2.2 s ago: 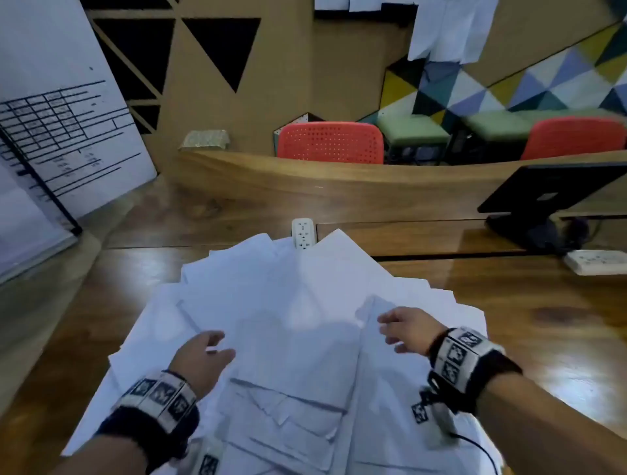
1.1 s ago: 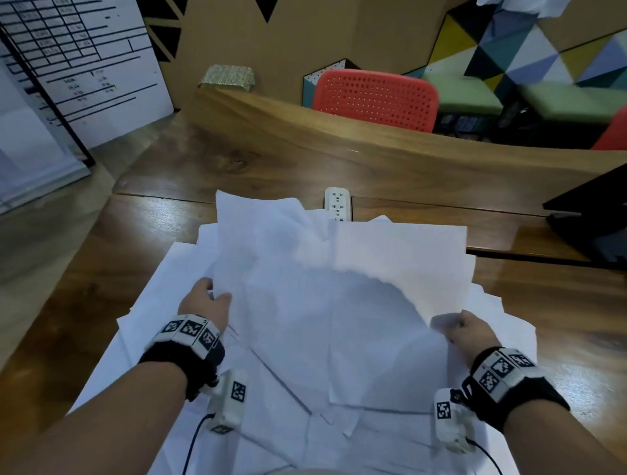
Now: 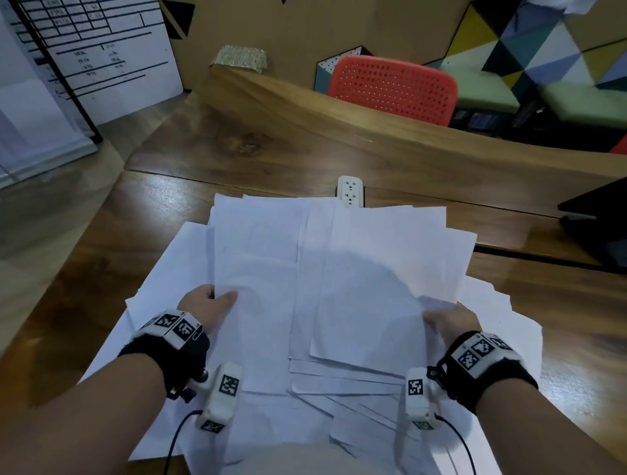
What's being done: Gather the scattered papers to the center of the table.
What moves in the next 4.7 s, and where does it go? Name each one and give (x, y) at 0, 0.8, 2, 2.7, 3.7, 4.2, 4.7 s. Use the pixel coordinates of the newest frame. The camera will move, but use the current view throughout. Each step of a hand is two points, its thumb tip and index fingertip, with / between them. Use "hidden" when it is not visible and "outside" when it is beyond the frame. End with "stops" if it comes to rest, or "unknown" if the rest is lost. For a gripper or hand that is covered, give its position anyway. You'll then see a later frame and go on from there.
white paper sheets: (325, 309) (301, 329) (300, 340) (313, 337) (314, 340) (312, 337) (323, 330)
left hand: (235, 290)/(230, 302) (260, 339)/(242, 319) (246, 334)/(240, 325) (257, 337)/(242, 318) (258, 338)/(239, 319) (260, 338)/(237, 319) (268, 330)/(240, 316)
right hand: (425, 318)/(433, 311) (361, 336)/(363, 328) (508, 259)/(523, 247) (465, 361)/(499, 365) (475, 334)/(505, 327) (498, 294)/(495, 293) (438, 298)/(443, 295)

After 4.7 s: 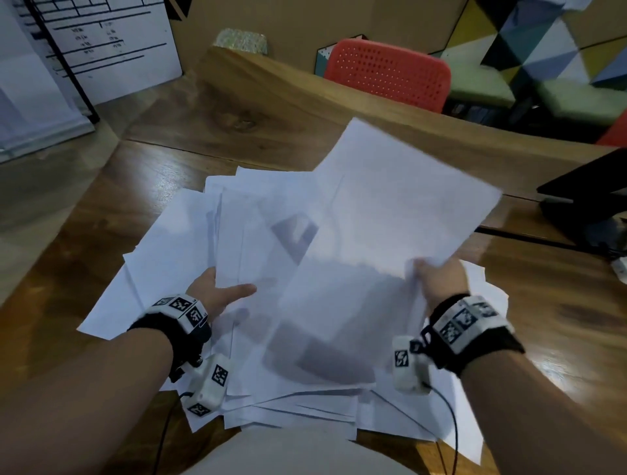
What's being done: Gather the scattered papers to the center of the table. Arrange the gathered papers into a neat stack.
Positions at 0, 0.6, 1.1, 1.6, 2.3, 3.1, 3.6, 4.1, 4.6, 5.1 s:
white paper sheets: (309, 289) (304, 297) (301, 306) (309, 308) (316, 302) (314, 282) (316, 293) (294, 285) stops
left hand: (257, 287)/(232, 276) (244, 294)/(233, 291) (255, 291)/(236, 277) (254, 293)/(232, 277) (251, 287)/(239, 277) (262, 309)/(266, 284) (243, 315)/(246, 317) (235, 301)/(232, 303) (257, 283)/(257, 276) (246, 294)/(230, 283)
right hand: (415, 261)/(420, 259) (407, 264)/(403, 264) (367, 298)/(372, 294) (437, 329)/(458, 337) (391, 264)/(414, 256) (394, 298)/(395, 288) (402, 273)/(400, 276) (400, 293)/(410, 296) (383, 249)/(387, 255) (381, 275)/(388, 281)

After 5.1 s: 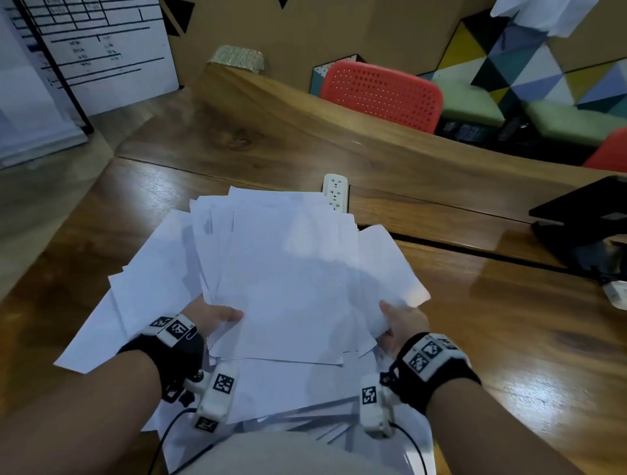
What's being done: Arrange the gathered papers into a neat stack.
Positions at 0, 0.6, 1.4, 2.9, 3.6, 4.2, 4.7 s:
white paper sheets: (289, 309) (297, 323) (320, 329) (314, 319) (286, 316) (344, 342) (336, 354)
left hand: (237, 320)/(221, 305) (261, 317)/(244, 295) (245, 283)/(229, 256) (202, 297)/(196, 292) (221, 285)/(216, 291) (202, 299)/(183, 282) (236, 314)/(230, 272)
right hand: (376, 301)/(383, 307) (367, 301)/(366, 306) (370, 318)/(386, 327) (371, 315)/(369, 304) (318, 308)/(322, 294) (411, 337)/(425, 346) (400, 344)/(410, 345)

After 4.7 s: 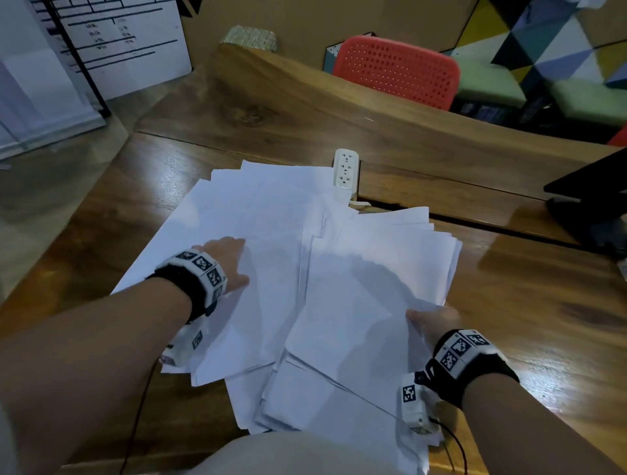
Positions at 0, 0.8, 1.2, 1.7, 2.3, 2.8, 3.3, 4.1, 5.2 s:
white paper sheets: (343, 318) (342, 305) (344, 279) (348, 295) (335, 286) (328, 260) (311, 284) (302, 277) (315, 290)
left hand: (249, 278)/(243, 240) (247, 273)/(237, 256) (297, 291)/(306, 255) (279, 268)/(253, 240) (262, 260)/(241, 255) (275, 277)/(282, 256) (261, 291)/(265, 271) (252, 281)/(252, 262) (278, 281)/(272, 271)
right hand: (405, 311)/(416, 313) (393, 299)/(403, 310) (385, 281)/(385, 292) (393, 290)/(401, 304) (382, 287)/(386, 299) (379, 271)/(402, 274) (390, 289)/(392, 286) (422, 283)/(431, 281) (362, 294)/(361, 282)

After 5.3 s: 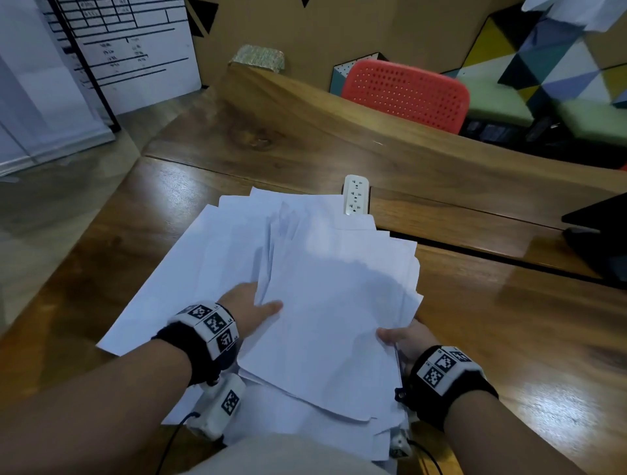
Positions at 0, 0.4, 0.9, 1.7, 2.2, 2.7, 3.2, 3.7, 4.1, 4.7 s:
white paper sheets: (328, 328) (330, 317) (353, 286) (352, 310) (350, 300) (332, 284) (303, 296) (311, 317) (325, 322) (322, 325)
left hand: (279, 298)/(265, 291) (252, 285)/(223, 271) (295, 311)/(308, 286) (234, 260)/(235, 266) (307, 250)/(295, 269) (269, 253)/(254, 249) (245, 266)/(231, 253) (257, 297)/(245, 302) (270, 284)/(246, 283) (292, 301)/(267, 281)
right hand: (374, 335)/(373, 322) (378, 332)/(379, 329) (393, 315)/(394, 302) (399, 326)/(395, 327) (385, 298)/(381, 301) (361, 278)/(369, 284) (333, 269)/(346, 278) (356, 310)/(357, 302) (370, 322)/(370, 313) (365, 311)/(370, 309)

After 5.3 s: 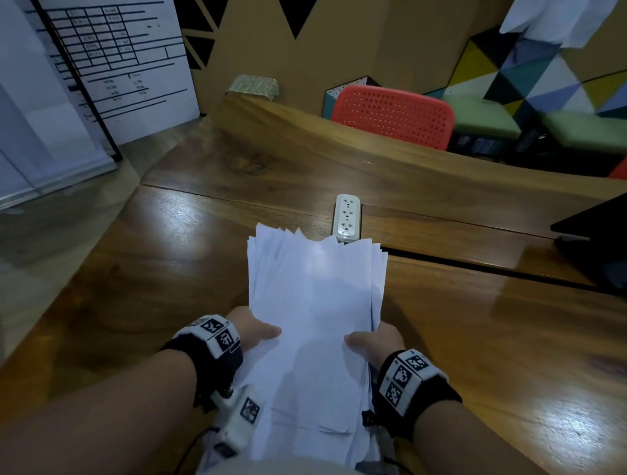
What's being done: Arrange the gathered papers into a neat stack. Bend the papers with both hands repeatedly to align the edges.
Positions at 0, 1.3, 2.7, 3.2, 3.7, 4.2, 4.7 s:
white paper sheets: (309, 338) (367, 224) (336, 256) (313, 271) (314, 287) (307, 283) (303, 281)
left hand: (282, 327)/(267, 325) (309, 237)/(294, 200) (278, 248)/(256, 212) (253, 244)/(237, 192) (268, 230)/(256, 189) (253, 163)/(244, 157) (217, 217)/(219, 176)
right hand: (348, 339)/(353, 332) (431, 274)/(432, 236) unknown

